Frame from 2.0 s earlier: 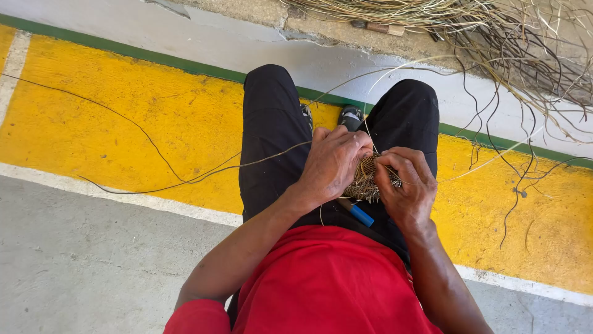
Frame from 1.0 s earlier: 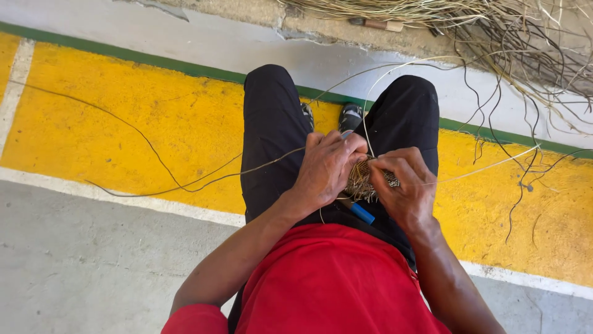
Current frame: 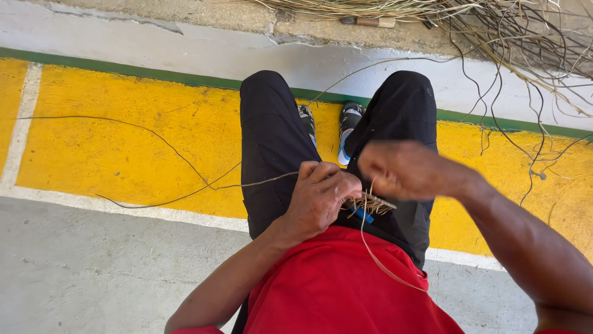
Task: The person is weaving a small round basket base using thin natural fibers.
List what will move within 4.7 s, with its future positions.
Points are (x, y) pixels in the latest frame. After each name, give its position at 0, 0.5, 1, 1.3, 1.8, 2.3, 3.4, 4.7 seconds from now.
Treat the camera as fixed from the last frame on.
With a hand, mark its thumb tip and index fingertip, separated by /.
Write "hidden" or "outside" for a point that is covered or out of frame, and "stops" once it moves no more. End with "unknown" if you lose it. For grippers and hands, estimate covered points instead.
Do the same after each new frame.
round woven basket base: (363, 199) (362, 204) (361, 203) (359, 204) (365, 190) (367, 190) (364, 182) (368, 179)
pale weaving fiber strand: (375, 260) (388, 288) (366, 250) (379, 279) (390, 96) (447, 128) (388, 227) (442, 19)
left hand: (355, 193)/(357, 190) (359, 193)/(363, 189) (353, 192)/(357, 187) (354, 193)/(358, 191) (356, 178)/(360, 175) (364, 179)/(366, 173) (353, 166)/(372, 159) (361, 157)/(370, 149)
right hand: (374, 178)/(378, 172) (375, 199)/(377, 193) (381, 173)/(370, 169) (371, 192)/(367, 192) (405, 143)/(399, 139) (380, 148)/(381, 162) (380, 135)/(366, 132) outside

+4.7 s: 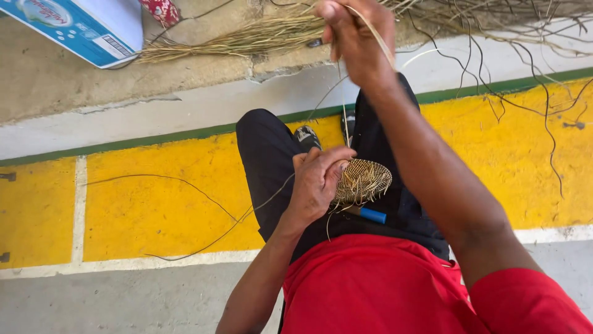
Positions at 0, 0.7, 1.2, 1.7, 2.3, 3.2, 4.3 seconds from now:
round woven basket base: (358, 181) (348, 181) (347, 176) (339, 186) (342, 176) (346, 181) (355, 194)
pale weaving fiber strand: (371, 32) (388, 244) (448, 163) (282, 114) (330, 40) (328, 78) (406, 204)
left hand: (346, 163)/(352, 154) (341, 156)/(346, 146) (332, 145)/(334, 144) (339, 158)/(343, 152) (334, 152)/(335, 148) (337, 159)/(340, 159) (345, 188)/(340, 181)
right hand: (326, 6)/(318, 14) (368, 160)/(359, 153) (466, 178)/(450, 177) (351, 166)/(347, 170) (356, 157)/(357, 153) (352, 160)/(355, 157) (356, 182)/(347, 178)

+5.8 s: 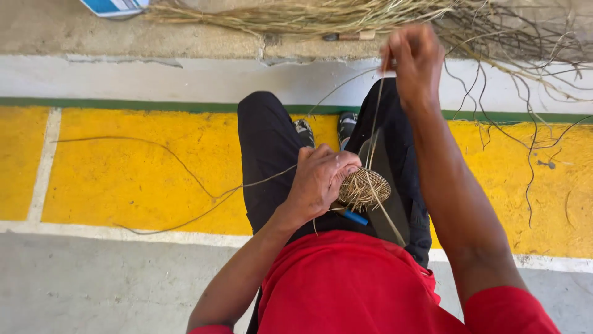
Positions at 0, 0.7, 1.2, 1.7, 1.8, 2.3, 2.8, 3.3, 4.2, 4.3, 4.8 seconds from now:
pale weaving fiber strand: (378, 107) (411, 145) (390, 118) (389, 118) (387, 117) (384, 126) (393, 232) (386, 160) (416, 180) (386, 198) (383, 120)
left hand: (355, 168)/(358, 167) (351, 165)/(361, 156) (354, 160)/(356, 156) (354, 161)/(355, 156) (354, 159)/(355, 153) (349, 162)/(348, 158) (345, 169)/(341, 165) (346, 170)/(347, 164) (344, 170)/(365, 163) (342, 169)/(370, 162) (347, 171)/(372, 161)
right hand: (396, 33)/(397, 39) (409, 107)/(409, 87) (367, 172)/(371, 167) (363, 169)/(366, 162) (361, 169)/(366, 163) (432, 180)/(422, 167) (356, 165)/(347, 165) (360, 116)/(357, 118) (371, 161)/(375, 163) (376, 152)/(371, 151) (388, 69)/(386, 79)

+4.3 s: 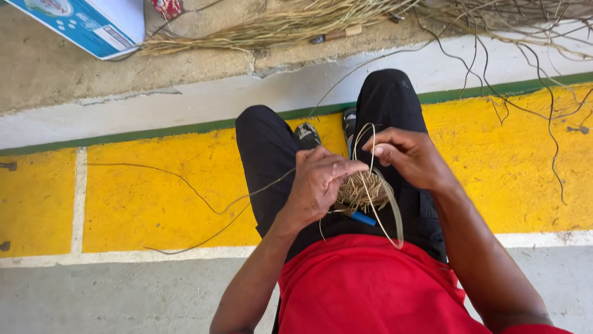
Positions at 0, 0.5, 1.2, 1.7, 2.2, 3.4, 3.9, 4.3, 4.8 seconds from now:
pale weaving fiber strand: (391, 199) (378, 120) (355, 115) (408, 210) (416, 219) (415, 253) (375, 187) (398, 140) (375, 103)
left hand: (341, 177)/(365, 167) (345, 177)/(368, 165) (345, 173)/(365, 165) (350, 171)/(367, 164) (349, 162)/(358, 148) (348, 164)/(364, 154) (341, 166)/(357, 156) (345, 172)/(360, 163) (344, 167)/(357, 159)
right hand: (374, 154)/(370, 153) (374, 70)/(376, 79) (380, 52)/(375, 61) (357, 88)/(353, 93) (386, 101)/(378, 98) (363, 140)/(356, 139) (354, 115)/(341, 101) (360, 138)/(354, 134) (360, 128)/(351, 119)

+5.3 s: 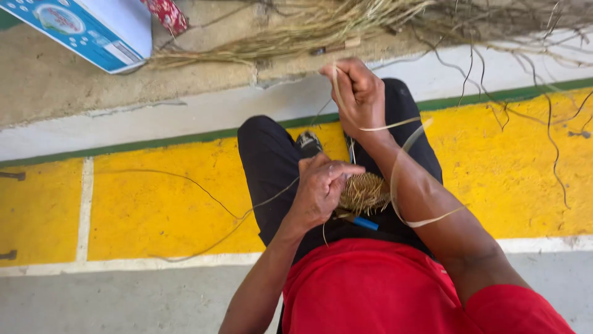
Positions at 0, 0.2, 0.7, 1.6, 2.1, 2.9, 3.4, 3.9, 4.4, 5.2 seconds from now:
round woven basket base: (359, 192) (363, 195) (352, 190) (351, 199) (350, 192) (351, 199) (339, 176) (346, 186) (352, 189) (335, 190)
pale weaving fiber strand: (403, 144) (362, 96) (361, 125) (359, 152) (362, 138) (343, 143) (334, 120) (375, 114) (385, 137) (379, 129)
blue-handled knife: (359, 221) (359, 221) (359, 221) (359, 221) (359, 221) (359, 221) (350, 224) (385, 210) (381, 214) (377, 199)
left hand: (346, 175)/(361, 171) (353, 175)/(361, 167) (342, 161)/(342, 157) (340, 155)/(340, 153) (333, 163)/(333, 162) (353, 159)/(352, 164) (336, 152)/(328, 146) (347, 181)/(338, 171) (351, 190)/(346, 179) (321, 212)/(311, 206)
right hand: (330, 68)/(326, 75) (341, 65)/(332, 67) (456, 171)/(391, 156) (358, 194)/(348, 183) (379, 157)/(378, 158) (374, 162)/(380, 163) (348, 235)/(339, 213) (375, 215)/(372, 180) (374, 215)/(365, 189) (367, 202)/(360, 179)

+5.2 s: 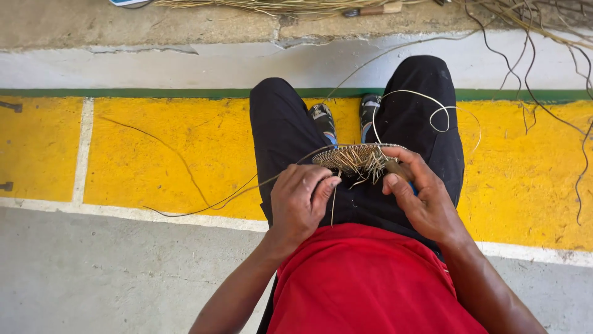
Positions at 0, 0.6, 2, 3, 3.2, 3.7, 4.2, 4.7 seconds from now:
round woven basket base: (357, 159) (372, 157) (372, 161) (376, 162) (377, 159) (373, 159) stops
pale weaving fiber strand: (422, 95) (431, 107) (425, 112) (429, 126) (429, 127) (436, 114) stops
blue-handled knife: (400, 173) (399, 179) (398, 188) (402, 189) (407, 186) (401, 180) (407, 187) (403, 188)
left hand: (338, 181)/(328, 173) (372, 156)/(366, 149) (368, 162)/(364, 156) (368, 165)/(364, 162) (369, 165)/(365, 161) (368, 159)/(364, 153) stops
right hand: (390, 177)/(386, 149) (391, 189)/(385, 158) (382, 193)/(380, 161) (386, 198)/(380, 164) (384, 192)/(379, 166) (392, 185)/(379, 161) (385, 191)/(382, 161) (383, 193)/(377, 161)

